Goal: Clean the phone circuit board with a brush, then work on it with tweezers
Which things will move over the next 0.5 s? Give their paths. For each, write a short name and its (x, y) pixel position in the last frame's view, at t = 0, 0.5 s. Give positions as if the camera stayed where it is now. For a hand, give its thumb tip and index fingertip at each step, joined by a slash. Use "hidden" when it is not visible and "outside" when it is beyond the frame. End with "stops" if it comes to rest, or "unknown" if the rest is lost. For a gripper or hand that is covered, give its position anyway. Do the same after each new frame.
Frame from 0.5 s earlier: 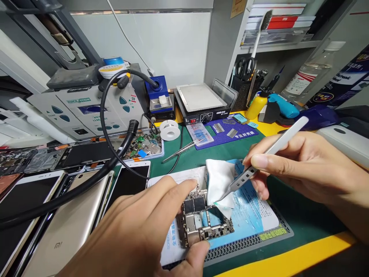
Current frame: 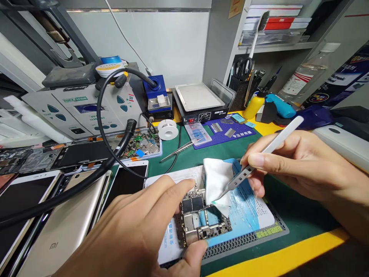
metal tweezers: (259, 158) (266, 150)
white cleaning cloth: (218, 182) (220, 174)
right hand: (251, 162)/(248, 172) (261, 149)/(268, 161)

